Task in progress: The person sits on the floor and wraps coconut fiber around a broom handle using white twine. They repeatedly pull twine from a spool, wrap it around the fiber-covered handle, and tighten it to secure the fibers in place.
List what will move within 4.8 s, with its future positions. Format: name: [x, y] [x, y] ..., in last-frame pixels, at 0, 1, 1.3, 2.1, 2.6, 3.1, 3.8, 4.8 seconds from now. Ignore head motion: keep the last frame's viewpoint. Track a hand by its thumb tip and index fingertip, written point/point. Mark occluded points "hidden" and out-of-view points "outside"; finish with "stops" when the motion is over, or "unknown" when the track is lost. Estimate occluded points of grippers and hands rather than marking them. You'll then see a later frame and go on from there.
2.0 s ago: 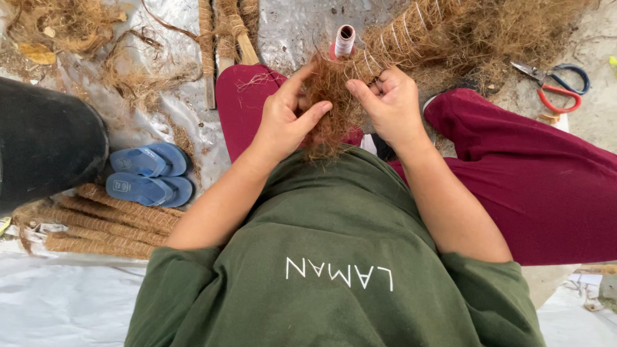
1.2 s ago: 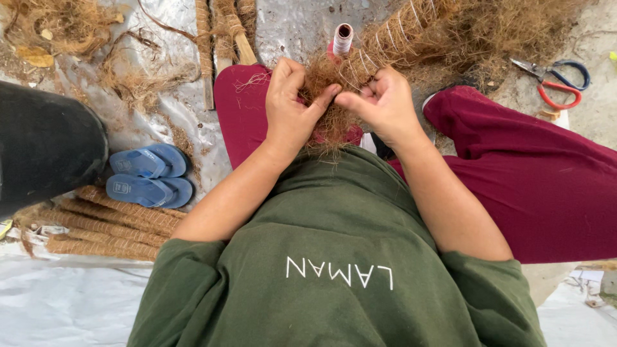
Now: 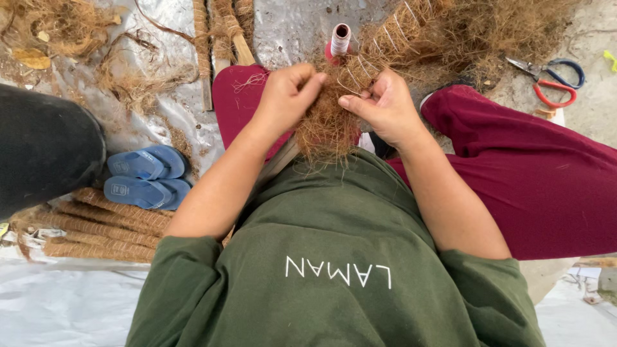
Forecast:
wooden handle wrapped in coconut fiber: [366, 64] [360, 67] [361, 68] [342, 56] [345, 64] [366, 67] [351, 56] [363, 58]
white twine: [349, 87] [344, 92] [343, 91] [338, 75] [335, 85] [352, 86] [339, 78] [353, 76]
left hand: [325, 77]/[312, 92] [331, 131]/[349, 112] [337, 133]/[339, 105] [335, 89]/[329, 74] [327, 109]/[331, 107] [329, 110]/[346, 99] [334, 91]/[334, 76] [339, 107]/[340, 93]
right hand: [344, 100]/[357, 87] [339, 106]/[343, 99] [340, 102]/[353, 106] [351, 85]/[363, 76] [343, 93]/[347, 82] [345, 99]/[345, 80] [348, 91]/[359, 99] [341, 87]/[349, 69]

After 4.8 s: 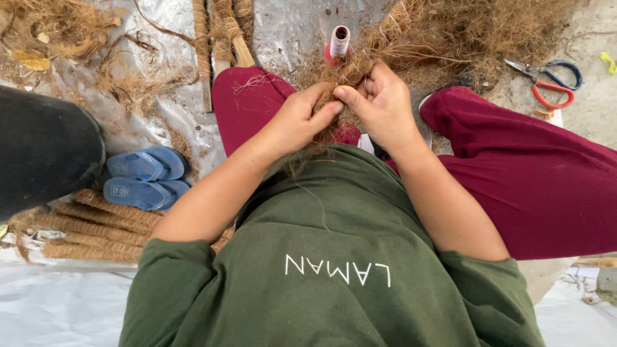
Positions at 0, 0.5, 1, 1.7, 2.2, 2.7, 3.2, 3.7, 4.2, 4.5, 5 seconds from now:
wooden handle wrapped in coconut fiber: [362, 60] [323, 37] [326, 42] [320, 44] [380, 79] [366, 64] [342, 47] [361, 69] [366, 63] [357, 59] [361, 75]
white twine: [353, 77] [340, 64] [347, 73] [341, 83] [357, 100] [350, 84] [333, 82] [336, 103] [349, 86] [339, 89] [332, 113]
left hand: [338, 108]/[339, 95] [320, 66]/[329, 60] [316, 96]/[325, 90] [315, 91]/[318, 92] [326, 129]/[343, 140] [319, 93]/[340, 87] [326, 90]/[325, 74] [314, 93]/[335, 133] [342, 119]/[334, 84] [339, 96]/[336, 67] [324, 135]/[334, 136]
right hand: [341, 89]/[348, 71] [354, 80]/[355, 81] [367, 77]/[364, 78] [351, 87]/[350, 97] [351, 101]/[343, 96] [356, 89]/[351, 87] [345, 97]/[352, 109] [343, 114]/[337, 84] [340, 101]/[355, 64] [347, 101]/[363, 96] [344, 128]/[334, 95]

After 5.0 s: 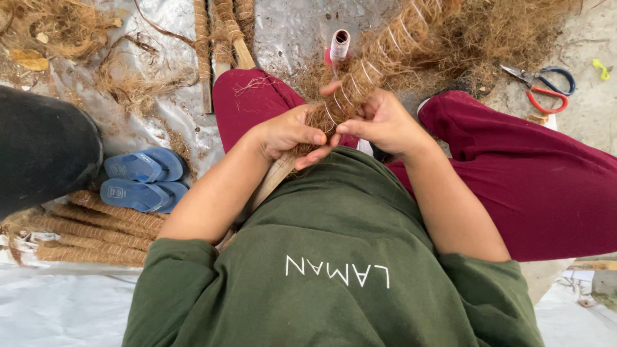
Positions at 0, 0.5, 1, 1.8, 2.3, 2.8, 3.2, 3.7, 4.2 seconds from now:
wooden handle wrapped in coconut fiber: [361, 79] [374, 72] [364, 61] [368, 64] [346, 54] [366, 74] [355, 60] [360, 79] [372, 71]
white twine: [332, 116] [347, 86] [339, 88] [347, 78] [337, 83] [341, 98] [339, 83] [342, 101] [352, 79]
left hand: [323, 138]/[333, 139] [336, 110]/[328, 86] [329, 93]/[334, 83] [341, 114]/[338, 86] [324, 87]/[333, 82] [329, 100]/[340, 105] [333, 98]/[333, 78] [325, 93]/[343, 123] [339, 113]/[343, 87]
right hand: [343, 131]/[333, 99] [336, 101]/[350, 69] [345, 98]/[353, 91] [345, 90]/[353, 62] [346, 93]/[351, 105] [339, 111]/[345, 77] [349, 92]/[361, 93] [346, 111]/[340, 87] [350, 87]/[365, 62]

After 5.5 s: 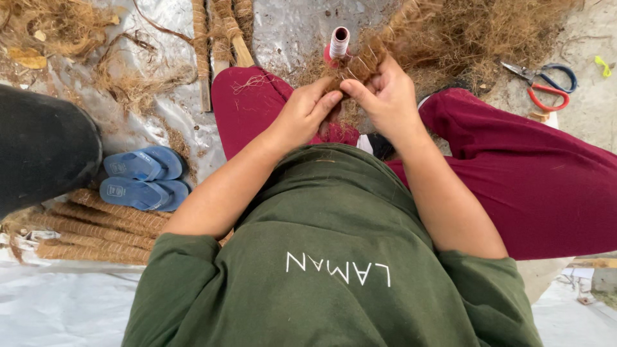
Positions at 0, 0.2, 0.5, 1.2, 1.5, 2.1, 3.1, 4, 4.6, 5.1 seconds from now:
wooden handle wrapped in coconut fiber: [366, 62] [347, 50] [348, 47] [366, 71] [372, 58] [399, 46] [402, 20] [391, 23] [392, 24] [396, 27]
white twine: [351, 73] [343, 73] [342, 75] [348, 82] [352, 70] [385, 52] [378, 61] [382, 56] [380, 62] [381, 64]
left hand: [340, 93]/[342, 95] [326, 74]/[328, 86] [326, 71]/[333, 78] [331, 84]/[345, 112] [341, 89]/[349, 98] [345, 42]/[358, 54] [444, 191]/[449, 195] [418, 177]/[416, 174] [419, 171]/[400, 180] [422, 174]/[403, 184]
right hand: [348, 84]/[358, 66] [353, 82]/[357, 92] [351, 86]/[355, 94] [342, 99]/[350, 72] [350, 81]/[360, 60] [390, 63]/[396, 48] [400, 21]/[414, 6] [396, 15]/outside [388, 27]/[402, 3] [390, 30]/[404, 2]

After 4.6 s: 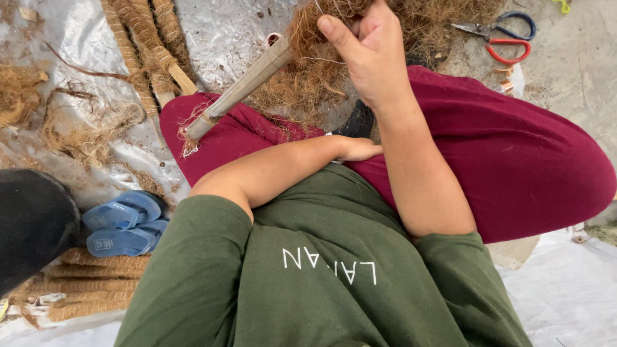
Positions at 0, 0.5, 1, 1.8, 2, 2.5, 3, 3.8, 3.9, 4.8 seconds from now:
wooden handle wrapped in coconut fiber: [328, 17] [333, 20] [352, 15] [368, 16] [368, 15] [372, 11] [373, 15] [370, 6] [366, 9] [366, 1]
white twine: [326, 60] [327, 62] [338, 61] [343, 63] [348, 64] [346, 57] [351, 61] [345, 56] [340, 57] [336, 50]
clump of loose coconut fiber: hidden hidden [315, 87] [315, 87] [321, 89] [312, 92] [312, 88] [329, 87] [325, 88] [273, 101]
left hand: [399, 146]/[384, 157] [403, 149]/[388, 160] [402, 162]/[389, 176] [357, 44]/[357, 32] [342, 84]/[344, 69] [302, 113]/[309, 107] [345, 99]/[342, 75] [330, 74]/[335, 76] [334, 88]/[328, 76] [261, 105]/[263, 96]
right hand: [323, 23]/outside [326, 26]/outside [341, 29]/[350, 3] [352, 39]/[355, 25] [350, 36]/[357, 25] [358, 23]/[366, 20] [366, 30]/[397, 47] [361, 27]/[366, 22] [350, 22]/[370, 40] [353, 14]/outside

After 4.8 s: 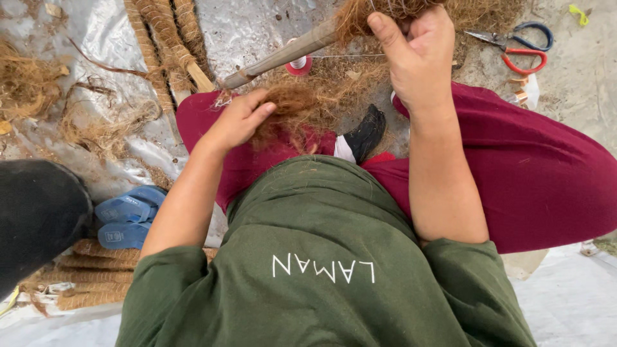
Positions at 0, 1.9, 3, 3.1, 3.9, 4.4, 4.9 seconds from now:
wooden handle wrapped in coconut fiber: [386, 8] outside [356, 53] [353, 57] [353, 52] [350, 49] [350, 45]
white twine: [353, 55] [417, 33] [339, 69] [339, 69] [337, 66] [335, 59] [334, 58]
clump of loose coconut fiber: [287, 102] [253, 49] [265, 103] [268, 101] [282, 95] [283, 99] [294, 95]
left hand: [273, 105]/[275, 96] [271, 22]/outside [267, 83]/[268, 68] [281, 88]/[283, 67] [284, 93]/[298, 73] [285, 104]/[292, 65] [296, 84]/[305, 78]
right hand: [372, 21]/outside outside [343, 78]/[343, 58] [337, 82]/[339, 67] [337, 71]/[349, 67] [339, 68]/[341, 44] [337, 68]/[339, 42]

